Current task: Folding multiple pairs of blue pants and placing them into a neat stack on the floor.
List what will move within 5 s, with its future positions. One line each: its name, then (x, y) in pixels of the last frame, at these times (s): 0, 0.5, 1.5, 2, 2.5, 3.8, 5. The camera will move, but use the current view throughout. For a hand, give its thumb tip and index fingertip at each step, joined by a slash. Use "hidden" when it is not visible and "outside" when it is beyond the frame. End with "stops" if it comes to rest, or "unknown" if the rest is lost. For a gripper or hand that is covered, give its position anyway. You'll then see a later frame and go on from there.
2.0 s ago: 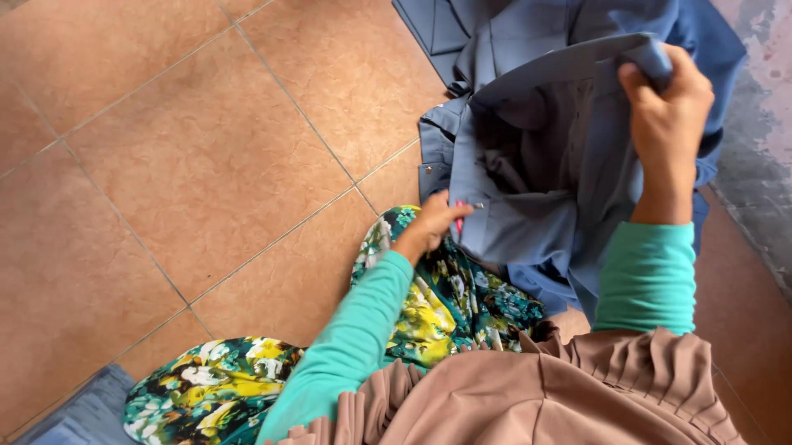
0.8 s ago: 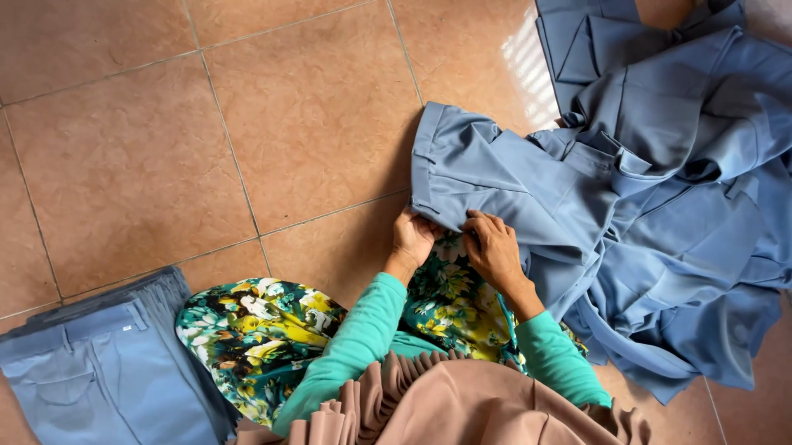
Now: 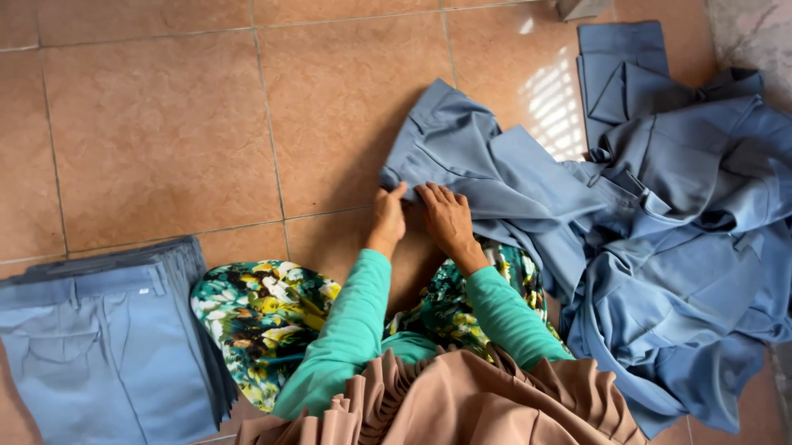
blue pants: (501, 179) (303, 171) (306, 169) (292, 185) (264, 191) (315, 182) (346, 195)
left hand: (407, 179)/(397, 177) (214, 223)/(212, 240) (240, 219)/(264, 230) (204, 234)/(226, 245) (170, 238)/(194, 246) (251, 185)/(258, 183) (310, 268)/(323, 272)
right hand: (424, 208)/(419, 187) (365, 241)/(340, 229) (479, 195)/(501, 170) (447, 189)/(470, 170) (386, 220)/(394, 215) (518, 161)/(511, 162) (532, 164)/(538, 160)

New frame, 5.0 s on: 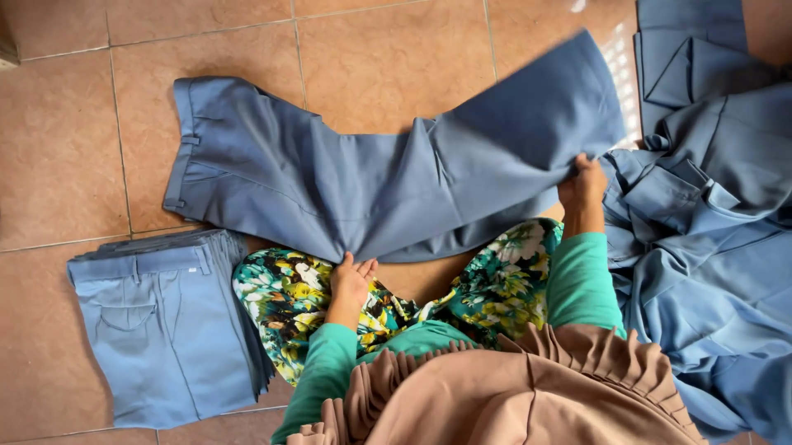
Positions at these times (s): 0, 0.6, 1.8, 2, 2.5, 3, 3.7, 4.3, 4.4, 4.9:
blue pants: (384, 179) (380, 181) (359, 162) (361, 163) (358, 164) (359, 175) (361, 176) (396, 160) (407, 161) (385, 156)
left hand: (347, 251)/(360, 256) (373, 236)/(370, 245) (346, 207)/(348, 230) (349, 183)/(363, 219) (290, 208)/(278, 220) (323, 226)/(320, 231) (383, 237)/(388, 234) (412, 215)/(410, 196) (419, 215)/(419, 195) (440, 201)/(441, 188)
right hand: (583, 148)/(590, 144) (565, 181)/(583, 187) (573, 188)/(588, 177) (575, 158)/(593, 156) (563, 149)/(573, 134) (577, 166)/(578, 152) (548, 173)/(575, 163) (659, 151)/(666, 148) (677, 149)/(680, 151) (613, 107)/(618, 114)

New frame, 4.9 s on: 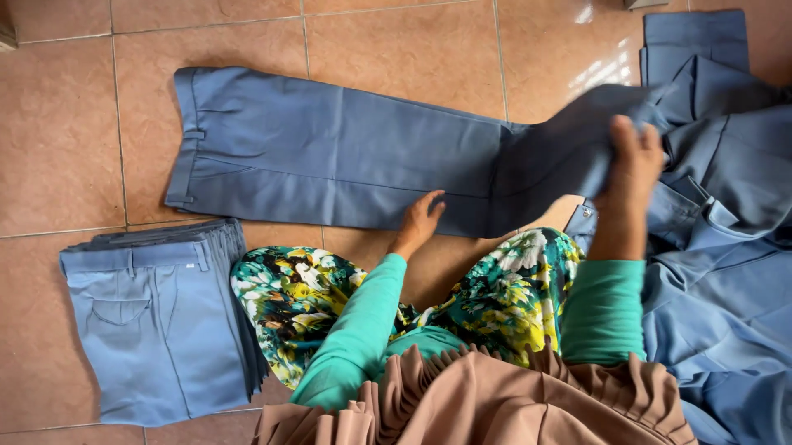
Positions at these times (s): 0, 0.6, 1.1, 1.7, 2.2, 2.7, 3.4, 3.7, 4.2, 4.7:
blue pants: (390, 158) (340, 152) (344, 152) (340, 158) (340, 159) (391, 179) (379, 175) (380, 177) (388, 170) (405, 191)
left hand: (442, 204)/(443, 191) (360, 186)/(347, 186) (352, 183)/(348, 185) (348, 196)/(343, 194) (346, 203)/(343, 187) (403, 239)/(413, 208) (293, 209)/(312, 215) (322, 201)/(319, 205) (328, 212)/(297, 206) (374, 238)/(374, 233)
right hand: (619, 120)/(623, 128) (494, 192)/(506, 181) (465, 233)/(472, 222) (472, 228)/(477, 223) (490, 212)/(492, 194) (534, 228)/(529, 196) (365, 221)/(370, 185) (422, 234)/(426, 208) (425, 252)/(429, 215) (459, 259)/(458, 211)

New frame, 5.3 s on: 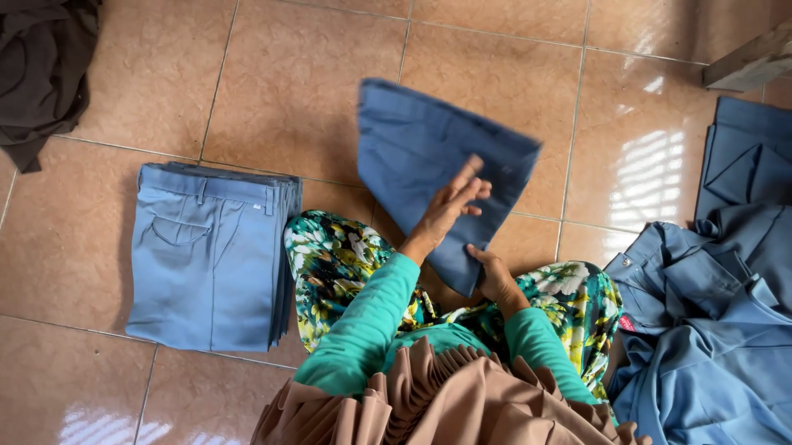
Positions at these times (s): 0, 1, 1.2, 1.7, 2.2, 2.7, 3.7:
blue pants: (439, 167) (451, 189) (449, 186) (449, 209) (423, 160) (186, 235) (210, 261)
left hand: (478, 181)/(476, 161) (405, 221)/(391, 231) (440, 238)/(433, 236) (440, 249)/(425, 240) (367, 187)/(359, 176) (212, 312)/(196, 303) (225, 339)/(200, 344)
right hand: (465, 236)/(471, 244) (472, 255)/(468, 259) (467, 254)/(462, 259) (519, 199)/(517, 204) (488, 107)/(494, 101) (240, 175)/(252, 145) (277, 226)/(285, 200)

